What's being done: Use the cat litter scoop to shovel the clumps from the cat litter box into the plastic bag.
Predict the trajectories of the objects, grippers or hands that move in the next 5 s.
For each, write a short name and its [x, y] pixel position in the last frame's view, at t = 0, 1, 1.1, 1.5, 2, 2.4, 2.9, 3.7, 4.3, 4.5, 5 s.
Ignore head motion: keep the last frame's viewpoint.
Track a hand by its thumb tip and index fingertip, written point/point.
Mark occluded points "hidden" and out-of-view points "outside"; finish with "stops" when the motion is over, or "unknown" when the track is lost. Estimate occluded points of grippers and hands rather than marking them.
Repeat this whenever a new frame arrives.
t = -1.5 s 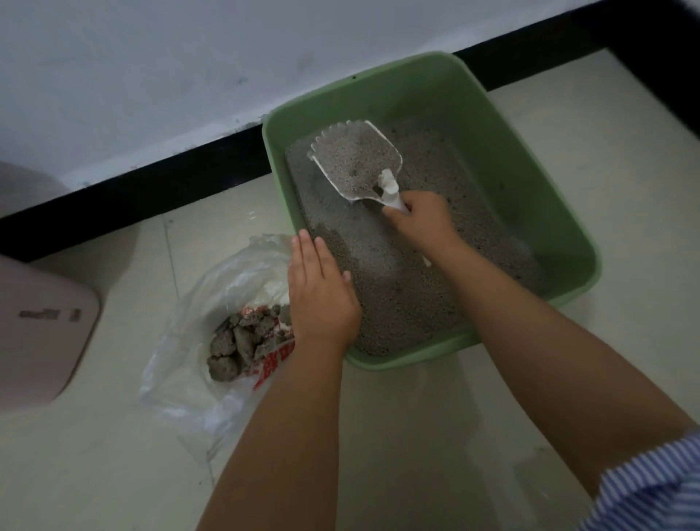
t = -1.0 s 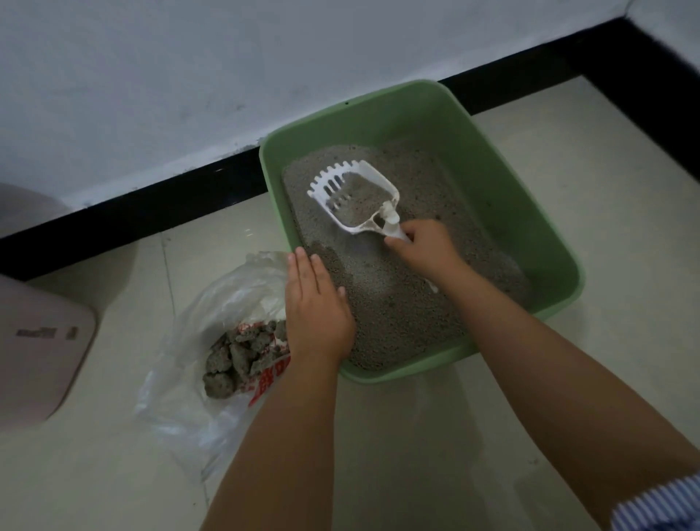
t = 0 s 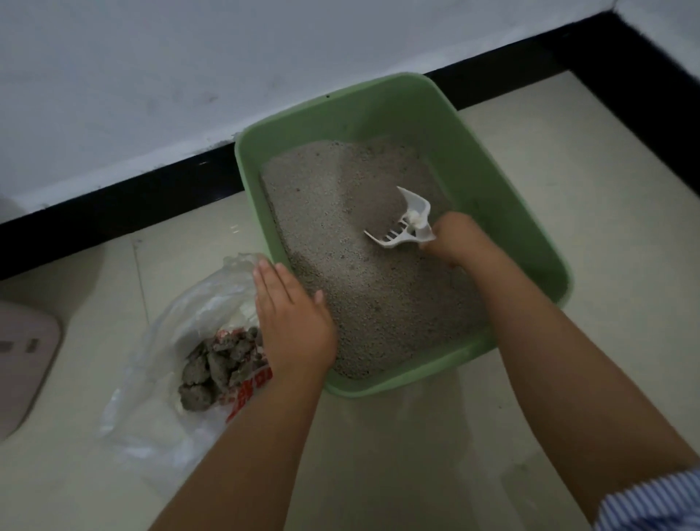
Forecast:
white slotted litter scoop: [405, 224] [364, 184] [364, 195] [381, 196] [392, 216] [442, 271] [406, 294] [360, 231] [399, 223] [414, 229] [449, 283]
left hand: [313, 284]/[268, 254] [306, 285]/[273, 251] [306, 285]/[273, 251] [306, 284]/[271, 251] [304, 285]/[269, 253] [303, 290]/[267, 266] [307, 287]/[268, 257] [297, 286]/[264, 262] stops
right hand: [424, 240]/[435, 249] [379, 215]/[385, 225] [384, 227]/[393, 241] [402, 229]/[405, 236] [424, 245]/[434, 251] [466, 277]/[511, 271] [437, 297]/[451, 292] [388, 259]/[407, 270] [431, 252]/[453, 256] [442, 256]/[466, 268] [483, 284]/[500, 276]

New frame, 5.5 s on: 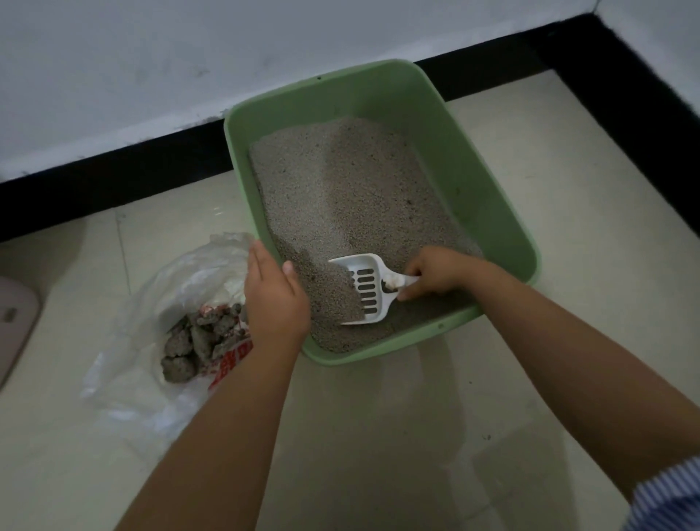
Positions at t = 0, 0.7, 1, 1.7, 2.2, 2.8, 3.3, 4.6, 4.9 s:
white slotted litter scoop: [367, 287] [411, 204] [415, 232] [367, 288] [358, 277] [413, 235] [412, 265] [359, 189] [373, 183]
right hand: [397, 299]/[418, 294] [444, 233]/[456, 238] [447, 252]/[477, 255] [396, 298]/[420, 291] [383, 294]/[412, 291] [448, 262]/[462, 266] [439, 283]/[466, 286] [373, 218]/[399, 233] [387, 217]/[419, 234]

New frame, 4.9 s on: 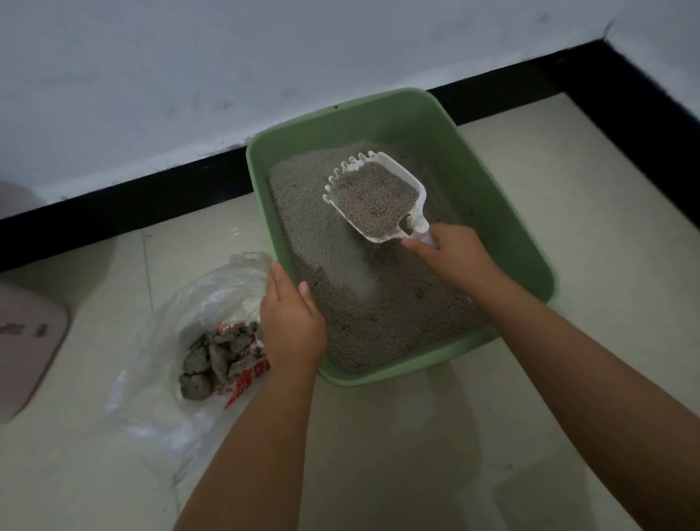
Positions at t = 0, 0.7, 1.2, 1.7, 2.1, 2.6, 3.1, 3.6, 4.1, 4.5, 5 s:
white slotted litter scoop: [387, 206] [395, 223] [489, 224] [500, 271] [382, 308] [359, 273] [338, 248] [339, 243] [389, 231] [444, 285] [373, 226]
left hand: [299, 282]/[271, 260] [299, 281]/[270, 258] [320, 282]/[288, 248] [321, 281]/[285, 249] [317, 284]/[284, 259] [316, 283]/[283, 263] [312, 283]/[280, 251] [311, 283]/[280, 252] [311, 275]/[278, 249] [318, 281]/[283, 259] [313, 275]/[279, 247]
right hand: [402, 238]/[433, 256] [410, 257]/[427, 269] [509, 235]/[532, 229] [515, 285]/[538, 254] [393, 327]/[432, 321] [363, 283]/[393, 288] [335, 263]/[342, 253] [334, 264]/[351, 283] [387, 260]/[414, 275] [453, 300]/[460, 282] [357, 241]/[364, 220]

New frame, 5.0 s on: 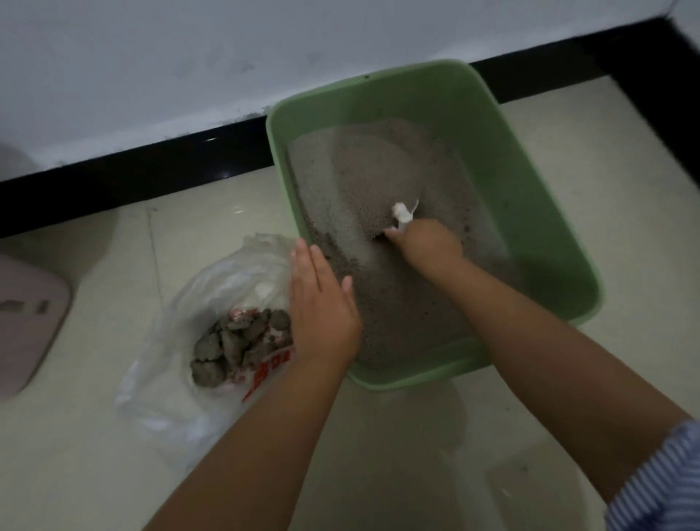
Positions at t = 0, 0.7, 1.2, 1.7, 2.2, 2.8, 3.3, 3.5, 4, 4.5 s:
white slotted litter scoop: [400, 215] [410, 201] [424, 207] [427, 221] [439, 285] [385, 280] [365, 261] [364, 257] [401, 258] [376, 269]
right hand: [383, 230]/[390, 206] [411, 229]/[437, 235] [428, 238]/[452, 249] [431, 251]/[452, 259] [456, 304]/[482, 307] [389, 299]/[408, 304] [361, 274]/[370, 278] [363, 271]/[375, 280] [408, 271]/[424, 273] [375, 286]/[377, 261]

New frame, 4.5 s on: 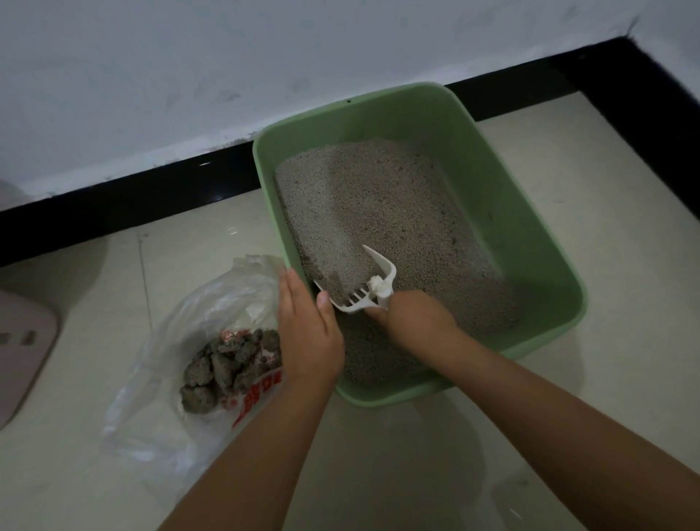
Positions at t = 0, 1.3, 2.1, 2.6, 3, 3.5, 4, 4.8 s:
white slotted litter scoop: [364, 285] [339, 263] [357, 221] [371, 234] [379, 235] [289, 310] [244, 335] [377, 260]
clear plastic bag with red print: [203, 367] [203, 367] [203, 367] [203, 367] [203, 367] [203, 367] [211, 382] [227, 378]
left hand: [318, 291]/[284, 263] [318, 292]/[284, 263] [317, 291]/[283, 263] [319, 289]/[282, 264] [324, 304]/[290, 272] [161, 373]/[104, 339] [129, 407]/[133, 409] [186, 382]/[170, 330]
right hand: [364, 301]/[366, 276] [341, 274]/[357, 287] [361, 251]/[373, 271] [379, 265]/[398, 274] [388, 270]/[407, 277] [307, 348]/[338, 321] [291, 339]/[295, 332] [398, 307]/[415, 311]

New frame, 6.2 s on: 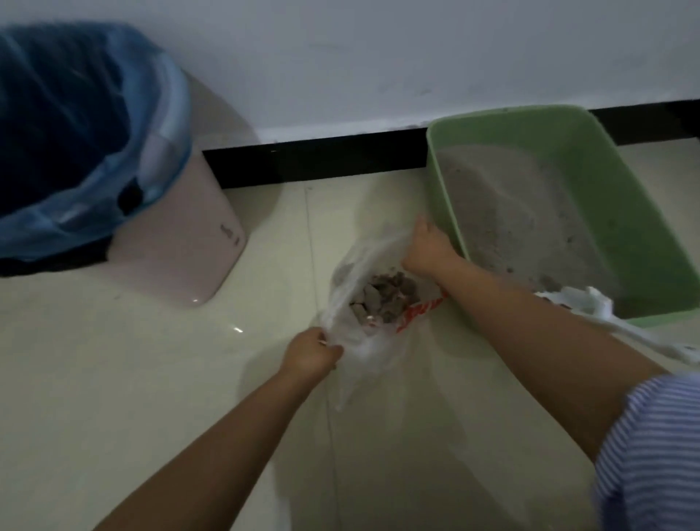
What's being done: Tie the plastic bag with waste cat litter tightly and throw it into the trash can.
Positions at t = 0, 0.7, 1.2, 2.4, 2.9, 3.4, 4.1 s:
clear plastic bag with red print: [380, 301] [378, 284] [391, 216] [406, 263] [409, 297] [400, 307] [395, 311]
left hand: [338, 348]/[335, 345] [326, 243]/[292, 202] [254, 63]/[286, 82] [333, 171]/[344, 208] [334, 206]/[352, 204] [348, 228]/[363, 237] [355, 204]/[372, 236]
right hand: [406, 257]/[423, 222] [408, 260]/[429, 275] [504, 62]/[480, 43] [437, 179]/[442, 201] [450, 212]/[439, 213] [409, 218]/[405, 235] [385, 245]/[375, 255]

